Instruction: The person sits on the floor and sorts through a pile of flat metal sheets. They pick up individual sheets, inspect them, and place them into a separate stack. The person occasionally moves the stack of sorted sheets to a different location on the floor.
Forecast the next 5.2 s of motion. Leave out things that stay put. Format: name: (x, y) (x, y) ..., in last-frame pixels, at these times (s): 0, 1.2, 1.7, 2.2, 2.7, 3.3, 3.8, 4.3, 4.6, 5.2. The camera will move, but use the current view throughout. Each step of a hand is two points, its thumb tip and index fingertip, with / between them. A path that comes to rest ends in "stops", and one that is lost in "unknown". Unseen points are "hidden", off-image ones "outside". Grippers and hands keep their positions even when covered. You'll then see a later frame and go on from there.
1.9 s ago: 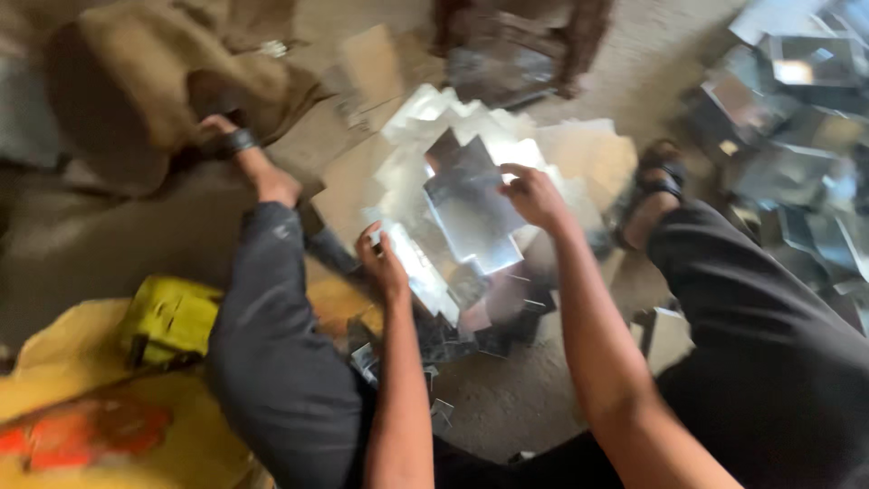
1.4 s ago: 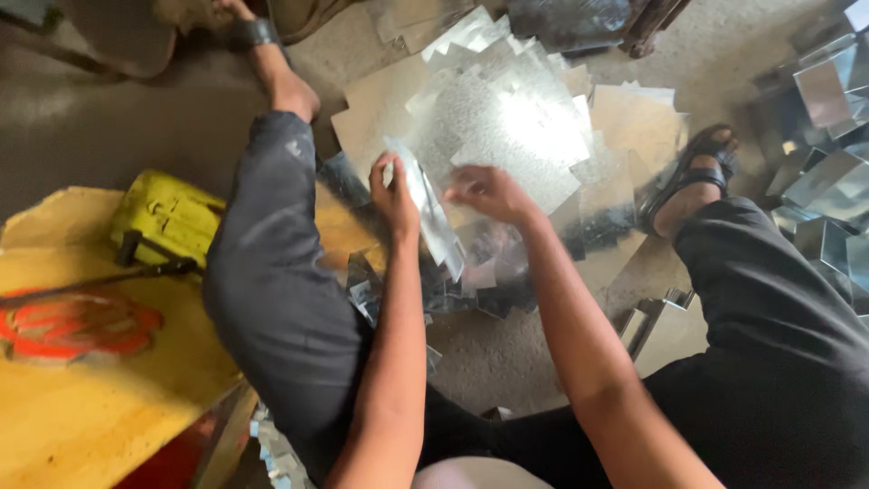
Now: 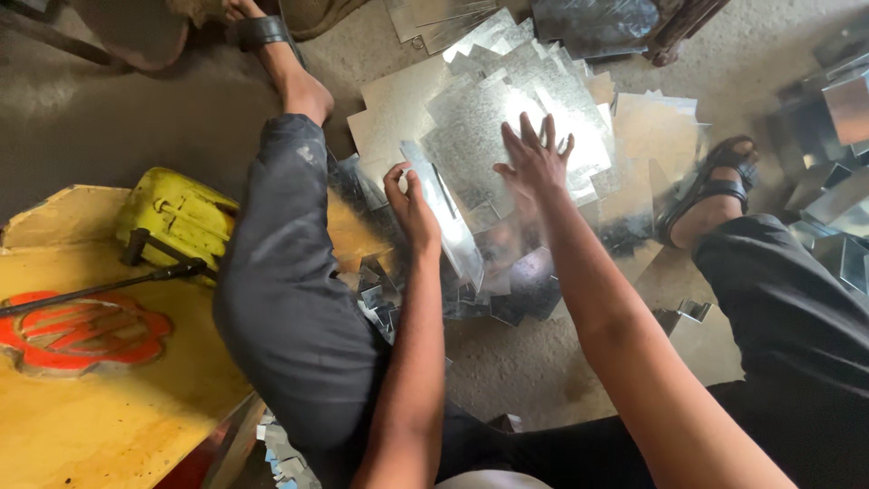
notched flat metal sheet: hidden hidden hidden (566, 226) (490, 198) hidden hidden hidden hidden hidden
notched flat metal sheet: hidden hidden hidden hidden (552, 122) (546, 116) (508, 180) hidden hidden hidden
notched flat metal sheet: hidden hidden hidden hidden hidden hidden (559, 124) (539, 136) (545, 144) hidden
left hand: (410, 173)/(405, 165) (423, 175)/(410, 164) (410, 172)/(415, 170) (411, 172)/(413, 166) (419, 164)/(418, 161) (422, 164)/(426, 161) (419, 164)/(422, 157) (427, 172)/(425, 164) (422, 168)/(422, 161) (433, 173)/(423, 164)
right hand: (491, 165)/(509, 119) (472, 177)/(482, 164) (578, 169)/(639, 113) (598, 231)/(626, 215) (517, 198)/(527, 175) (579, 117)/(630, 81) (523, 169)/(531, 148) (560, 150)/(620, 118) (574, 142)/(594, 125) (505, 154)/(528, 138)

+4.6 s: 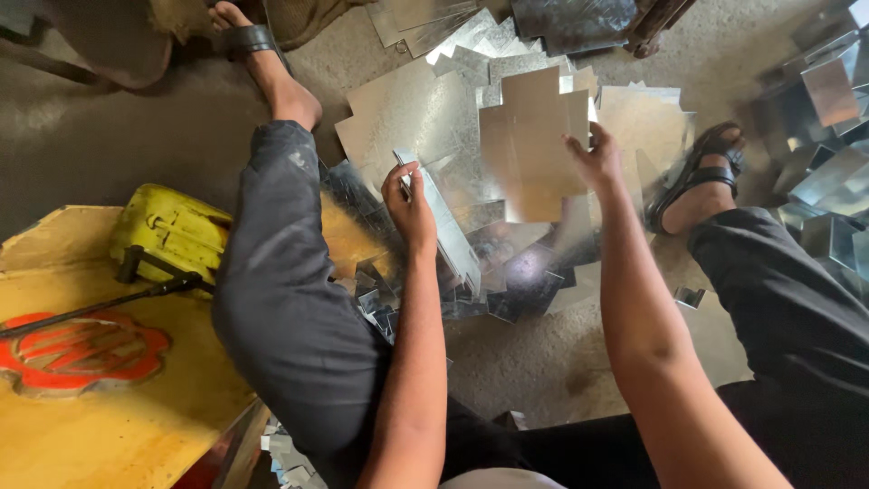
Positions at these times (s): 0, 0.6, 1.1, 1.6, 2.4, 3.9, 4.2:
left hand: (414, 172)/(414, 165) (424, 176)/(415, 167) (416, 180)/(412, 173) (413, 175)/(410, 166) (425, 198)/(409, 172) stops
right hand: (561, 141)/(581, 124) (494, 155)/(517, 139) (549, 120)/(564, 91) (472, 202)/(468, 182) (400, 120)/(361, 52) (492, 138)/(503, 103) (522, 178)/(558, 118)

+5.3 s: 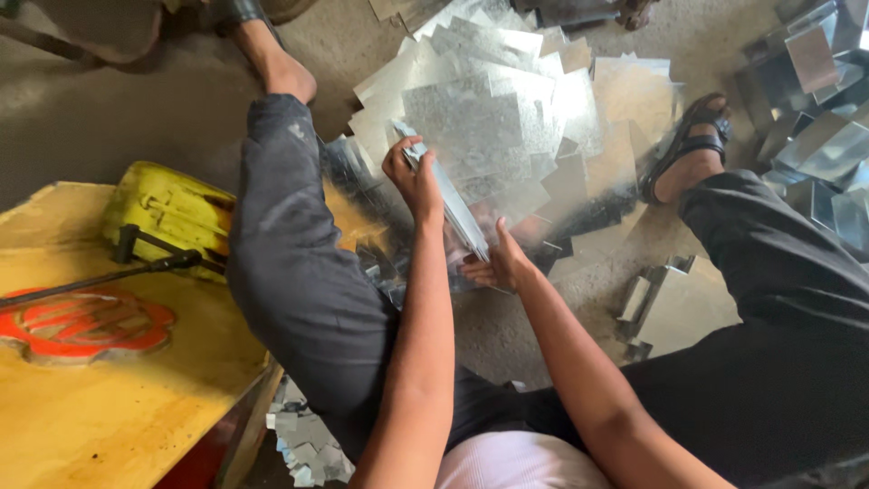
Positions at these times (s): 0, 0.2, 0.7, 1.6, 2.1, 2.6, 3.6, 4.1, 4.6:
stack of notched metal sheets: (448, 197) (448, 193) (448, 196) (447, 190) (579, 187) outside (629, 298) (669, 274) (669, 274)
left hand: (429, 154)/(418, 141) (433, 152)/(421, 140) (429, 150)/(421, 138) (389, 105)/(406, 123) (610, 91)/(565, 82) unknown
right hand: (503, 220)/(468, 261) (501, 213)/(461, 259) (491, 250)/(498, 234) (471, 242)/(474, 227) (671, 264)/(662, 256) outside (710, 318)/(706, 322) (803, 385)/(797, 376) unknown

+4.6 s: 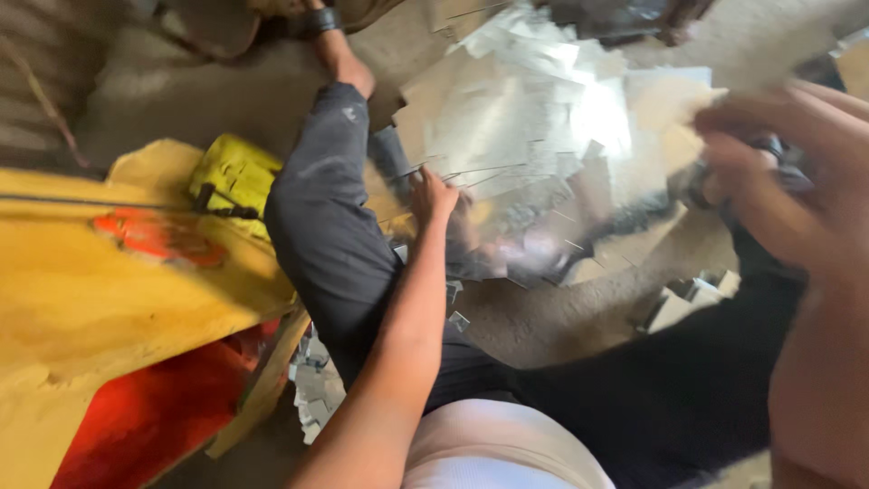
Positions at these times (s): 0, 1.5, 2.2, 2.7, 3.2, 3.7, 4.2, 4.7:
stack of notched metal sheets: hidden (515, 115) (561, 153) (577, 120) (577, 112) (590, 111) (582, 131) (583, 130)
notched flat metal sheet: hidden hidden hidden hidden (491, 112) (525, 113) hidden hidden
left hand: (453, 178)/(425, 159) (508, 87)/(495, 71) (569, 98)/(565, 109) (519, 88)/(495, 57) (477, 86)/(452, 42) (508, 99)/(504, 96) (554, 138)/(544, 119) (582, 129)/(564, 115)

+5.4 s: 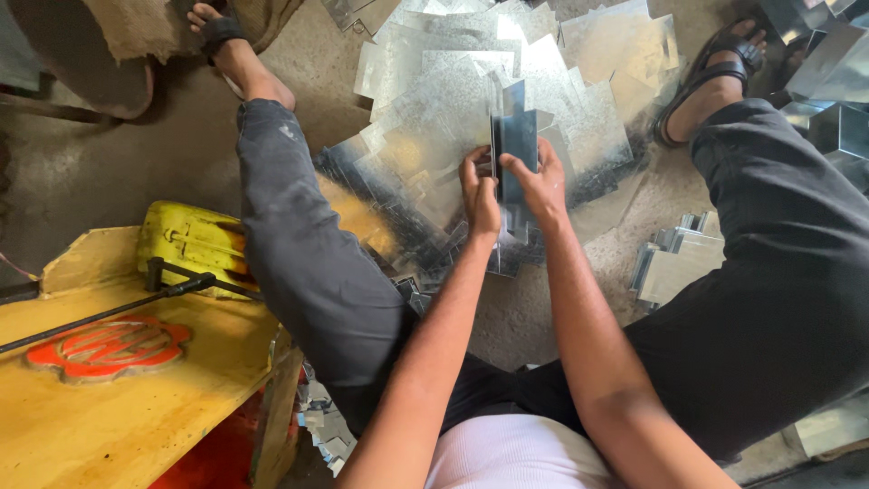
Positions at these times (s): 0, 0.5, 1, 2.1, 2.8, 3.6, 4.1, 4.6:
stack of notched metal sheets: (515, 160) (515, 158) (517, 160) (521, 165) (541, 176) (542, 141) (528, 145) (526, 138)
left hand: (493, 181)/(486, 149) (498, 179)/(488, 153) (491, 168)/(484, 153) (450, 127)/(427, 80) (431, 110)/(403, 59) (538, 164)/(534, 160) (421, 127)/(388, 92) (413, 124)/(385, 100)
right hand: (512, 156)/(528, 135) (513, 153)/(558, 113) (498, 164)/(552, 110) (534, 168)/(536, 160) (551, 179)/(553, 175) (559, 136)/(556, 147) (530, 158)/(535, 130) (530, 156)/(537, 129)

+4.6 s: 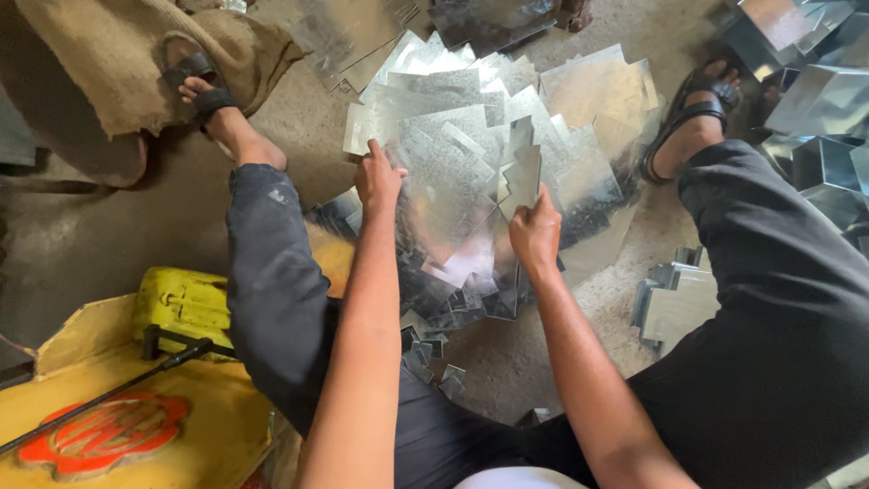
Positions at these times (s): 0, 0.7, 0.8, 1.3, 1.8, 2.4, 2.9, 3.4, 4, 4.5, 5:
stack of notched metal sheets: (520, 190) (521, 202) (523, 192) (522, 193) (522, 191) (532, 194) (555, 207) (495, 188) (475, 215) (472, 208) (473, 202)
notched flat metal sheet: hidden hidden hidden (449, 201) (469, 199) hidden hidden hidden hidden hidden hidden
notched flat metal sheet: hidden hidden hidden hidden hidden hidden (482, 221) (467, 189) hidden hidden hidden
left hand: (405, 171)/(375, 149) (504, 200)/(499, 200) (507, 196)/(522, 199) (438, 187)/(402, 163) (449, 175)/(441, 174) (461, 181)/(440, 169) (462, 195)/(439, 193) (462, 183)/(452, 179) (480, 186)/(456, 141) stops
right hand: (525, 208)/(530, 180) (527, 186)/(531, 182) (521, 192)/(531, 185) (524, 205)/(531, 177) (523, 195)/(531, 176) (541, 206)/(542, 187) (569, 209)/(570, 192) (509, 193)/(525, 177) (537, 191)/(498, 208) (516, 243)/(470, 288) (510, 225)/(499, 245)

